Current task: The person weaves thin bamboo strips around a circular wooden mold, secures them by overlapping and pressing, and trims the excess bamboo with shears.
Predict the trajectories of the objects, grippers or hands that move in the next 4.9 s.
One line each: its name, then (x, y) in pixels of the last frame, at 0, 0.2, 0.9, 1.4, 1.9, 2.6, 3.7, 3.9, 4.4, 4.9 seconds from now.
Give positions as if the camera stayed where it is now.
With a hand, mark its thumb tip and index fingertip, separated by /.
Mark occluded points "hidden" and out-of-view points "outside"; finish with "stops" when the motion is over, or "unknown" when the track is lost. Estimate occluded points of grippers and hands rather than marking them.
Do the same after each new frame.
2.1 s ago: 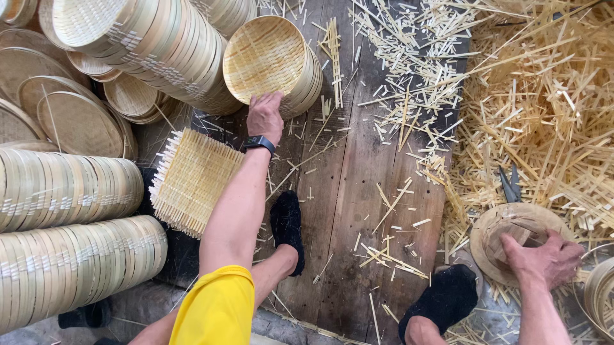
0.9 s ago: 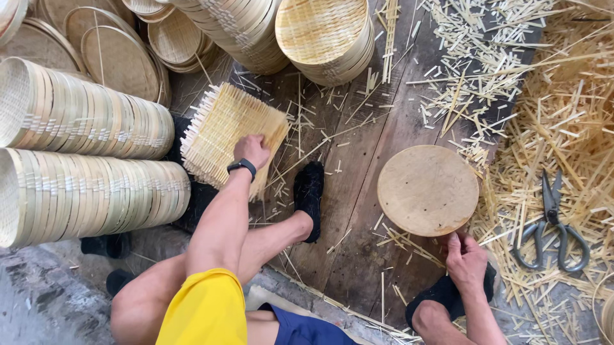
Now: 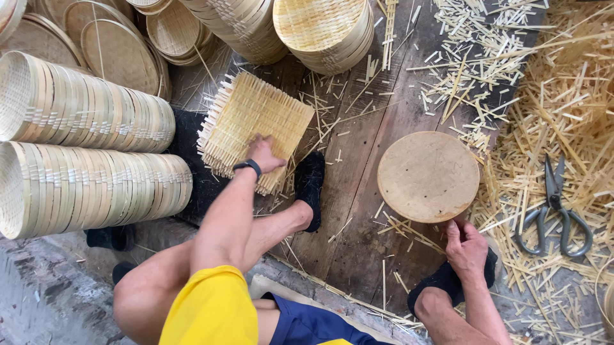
woven bamboo mat: (257, 128) (264, 116) (447, 187) (438, 177) (449, 185) stops
thin bamboo hoop: hidden hidden hidden hidden outside outside (467, 322) (476, 286) (444, 202) (450, 206)
left hand: (285, 162)/(269, 132) (256, 129)/(261, 129) (411, 219)/(419, 198) (382, 170)/(380, 162) (370, 143)/(355, 129) outside (462, 174)/(440, 222) (448, 158)/(458, 193) (393, 126)/(399, 146) (398, 137)/(392, 156)
right hand: (451, 222)/(450, 220) (453, 221)/(450, 219) (476, 207)/(476, 204) (473, 201)/(483, 202) outside outside (471, 247)/(471, 246) (466, 228)/(480, 219) (466, 232)/(485, 232) (551, 190)/(545, 224)

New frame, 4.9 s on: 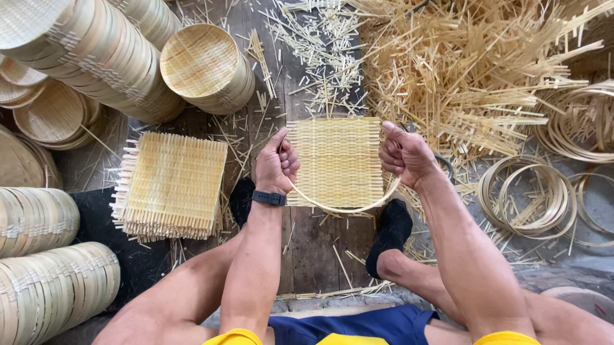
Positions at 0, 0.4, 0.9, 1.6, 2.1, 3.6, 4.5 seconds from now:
woven bamboo mat: (335, 162) (335, 162) (335, 162) (335, 162) (335, 162) (330, 171) (330, 178)
thin bamboo hoop: (341, 165) (332, 154) (328, 161) (334, 163) (330, 164) (330, 173) (329, 180)
left hand: (281, 130)/(284, 147) (289, 148)/(288, 147) (290, 162)/(286, 158) (298, 161)/(294, 157) (295, 162)/(291, 158) (324, 133)/(320, 139) (321, 133)/(311, 148)
right hand: (388, 124)/(396, 147) (371, 149)/(376, 145) (365, 157)/(368, 153) (370, 154)/(372, 154) (369, 155)/(372, 154) (340, 134)/(338, 138) (350, 138)/(352, 164)

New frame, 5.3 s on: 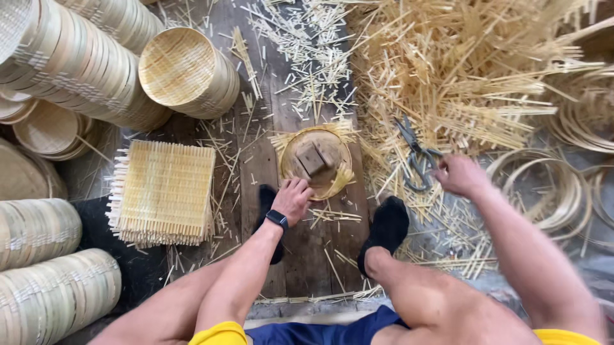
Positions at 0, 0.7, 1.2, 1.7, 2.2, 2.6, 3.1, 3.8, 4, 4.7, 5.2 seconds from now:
round wooden mold with handle: (315, 162) (322, 162) (319, 166) (332, 169) (336, 168) (332, 172) (332, 171) (334, 175) (334, 166) (334, 172) (330, 172)
woven bamboo mat: (315, 162) (323, 162) (319, 166) (332, 170) (336, 169) (332, 172) (332, 171) (334, 175) (333, 166) (334, 172) (330, 172)
thin bamboo hoop: (315, 163) (322, 164) (319, 167) (331, 169) (335, 168) (331, 172) (331, 171) (334, 175) (333, 166) (334, 172) (329, 172)
dark metal shears: (418, 153) (419, 175) (358, 170) (377, 169) (380, 163) (378, 162) (380, 163) (370, 162) (379, 162) stops
left hand: (313, 205)/(313, 193) (340, 184)/(336, 144) (332, 182)/(300, 147) (343, 187)/(327, 145) (343, 188)/(338, 145) (331, 199)/(346, 149) (336, 189)/(329, 145) (322, 187)/(348, 154) (341, 187)/(317, 140) (334, 193)/(338, 149) (340, 197)/(332, 147)
right hand: (432, 173)/(441, 170) (408, 201)/(412, 198) (349, 185)/(358, 191) (383, 186)/(399, 172) (382, 169)/(402, 167) (386, 166)/(401, 164) (388, 169)/(402, 168) (385, 167)/(396, 160) (390, 172)/(404, 163) (384, 165)/(398, 163) (389, 170)/(400, 166)

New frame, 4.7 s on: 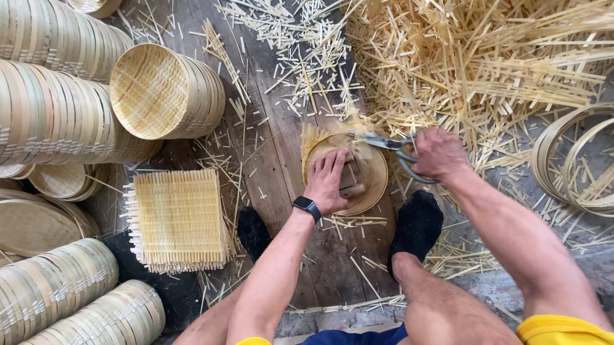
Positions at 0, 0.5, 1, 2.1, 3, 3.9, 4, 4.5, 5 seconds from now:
dark metal shears: (396, 147) (400, 147) (402, 150) (448, 131) (452, 134) (447, 132) stops
left hand: (350, 197)/(346, 148) (359, 199)/(340, 145) (365, 182)/(327, 144) (359, 203)/(369, 160) (325, 142)/(315, 131) (309, 170)/(306, 174) (314, 177)/(311, 175) (315, 183)/(316, 180) (329, 193)/(330, 187)
right hand: (411, 149)/(428, 143) (418, 153)/(433, 145) (417, 153)/(432, 148) (440, 149)/(458, 164) (447, 165)/(464, 158) (462, 113)/(457, 110) (420, 154)/(425, 144) (391, 178)/(390, 181) (381, 178)/(385, 178)

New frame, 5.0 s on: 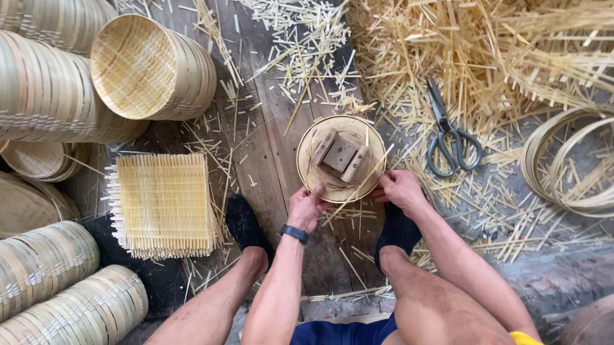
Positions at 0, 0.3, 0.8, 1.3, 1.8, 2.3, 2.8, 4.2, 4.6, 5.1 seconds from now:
round wooden mold with handle: (342, 158) (355, 160) (368, 170) (410, 171) (403, 171) (398, 167) (359, 162) hidden hidden hidden
woven bamboo mat: hidden hidden (328, 156) (303, 160) (242, 84) (118, 70) (135, 76) stops
thin bamboo hoop: (342, 159) (347, 156) (328, 156) (303, 160) (242, 84) (118, 70) (135, 76) stops
woven bamboo mat: (164, 203) (164, 203) (164, 203) (164, 203) (164, 203) (164, 203) (164, 203) (310, 164) (317, 168) (316, 167)
left hand: (320, 185)/(321, 179) (330, 178)/(325, 156) (287, 146)/(301, 146) (334, 158)/(311, 140) (247, 145)/(255, 133) (155, 109)/(158, 98) (281, 136)/(283, 134) (315, 221)/(320, 199) (335, 225)/(333, 201) (282, 181)/(277, 175)
right hand: (374, 172)/(378, 172) (360, 167)/(367, 151) (394, 167)/(372, 164) (434, 178)/(424, 161) (428, 177)/(417, 158) (423, 173)/(412, 159) (390, 159)/(369, 143) (381, 151)/(368, 152) (353, 165)/(357, 155) (351, 166)/(360, 158)

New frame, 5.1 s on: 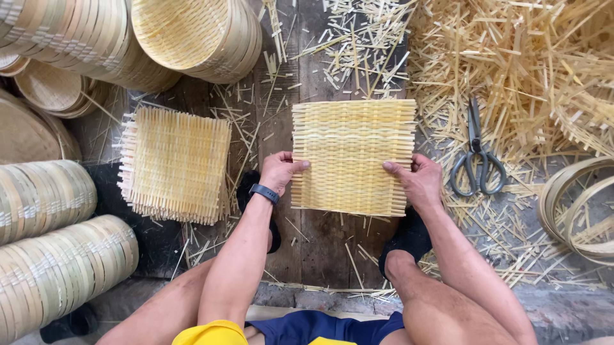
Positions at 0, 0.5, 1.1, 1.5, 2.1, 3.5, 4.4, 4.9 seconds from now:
thin bamboo hoop: hidden outside outside outside (409, 237) (354, 153) (355, 157) (357, 157)
left hand: (307, 163)/(301, 156) (309, 152)/(304, 141) (271, 127)/(262, 122) (361, 124)/(363, 103) (318, 122)/(321, 147) (310, 133)/(308, 130) (317, 151)/(311, 144) (318, 153)/(313, 145)
right hand: (386, 164)/(394, 159) (481, 158)/(491, 158) outside outside (523, 150)/(498, 193) (411, 148)/(418, 139) stops

